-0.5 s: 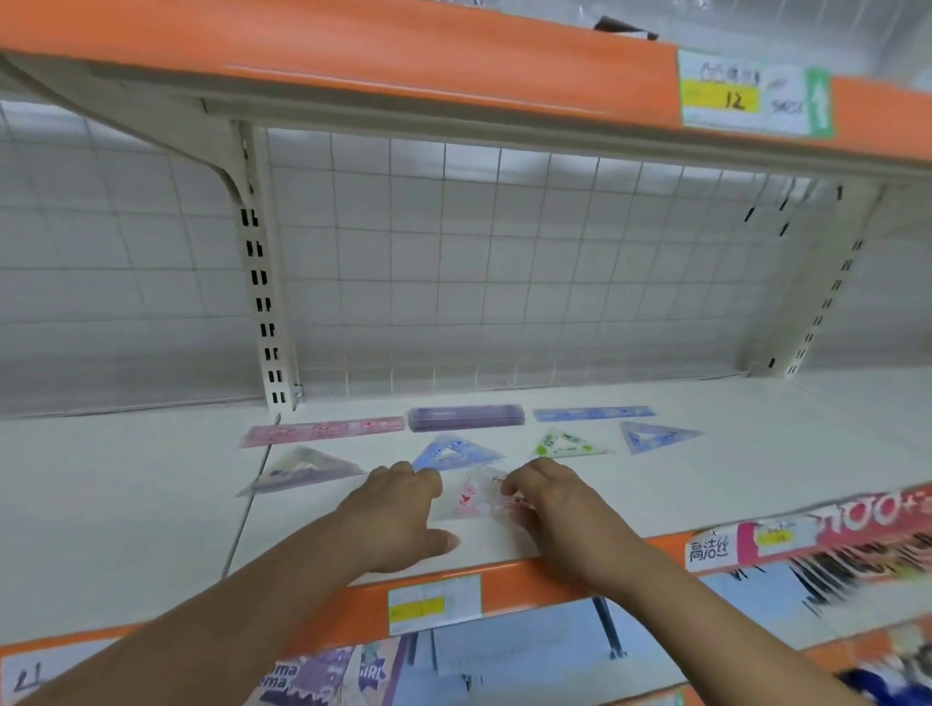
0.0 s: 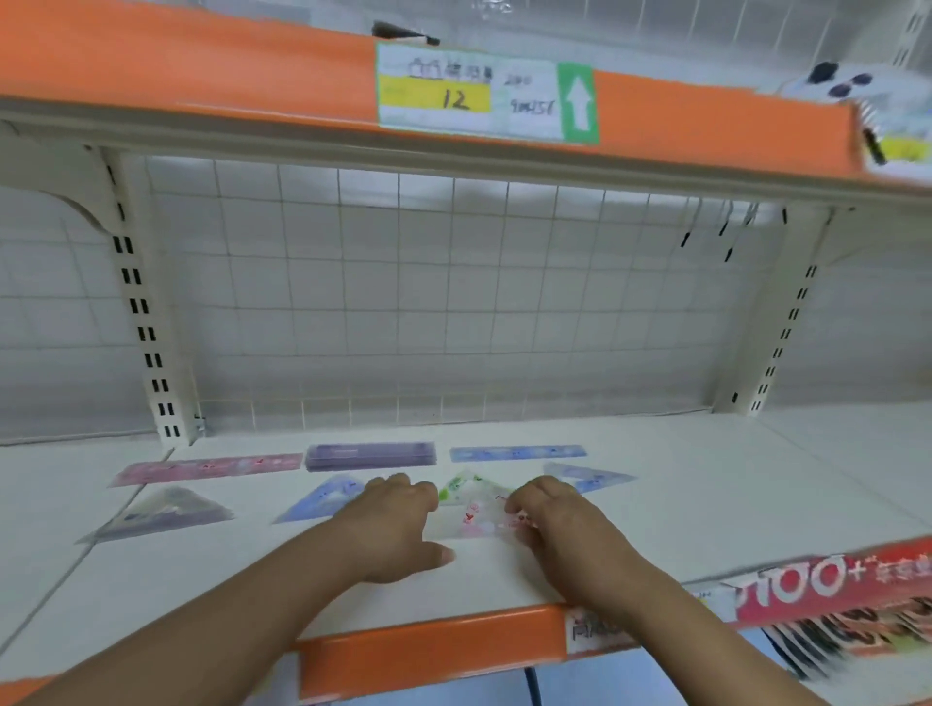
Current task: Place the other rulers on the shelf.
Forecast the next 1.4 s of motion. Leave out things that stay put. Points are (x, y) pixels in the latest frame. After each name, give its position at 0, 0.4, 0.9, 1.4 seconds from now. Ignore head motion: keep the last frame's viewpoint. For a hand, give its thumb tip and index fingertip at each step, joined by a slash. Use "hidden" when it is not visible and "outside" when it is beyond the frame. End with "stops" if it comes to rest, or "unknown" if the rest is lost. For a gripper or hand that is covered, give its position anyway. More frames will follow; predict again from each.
clear pink triangle ruler: (478, 517) (614, 484) (662, 455) (631, 444)
left hand: (457, 546)/(438, 499) (605, 522)/(569, 480) (667, 501)/(622, 468) (674, 529)/(628, 491)
right hand: (522, 518)/(497, 498) (645, 484)/(624, 472) (684, 456)/(667, 449) (651, 444)/(638, 437)

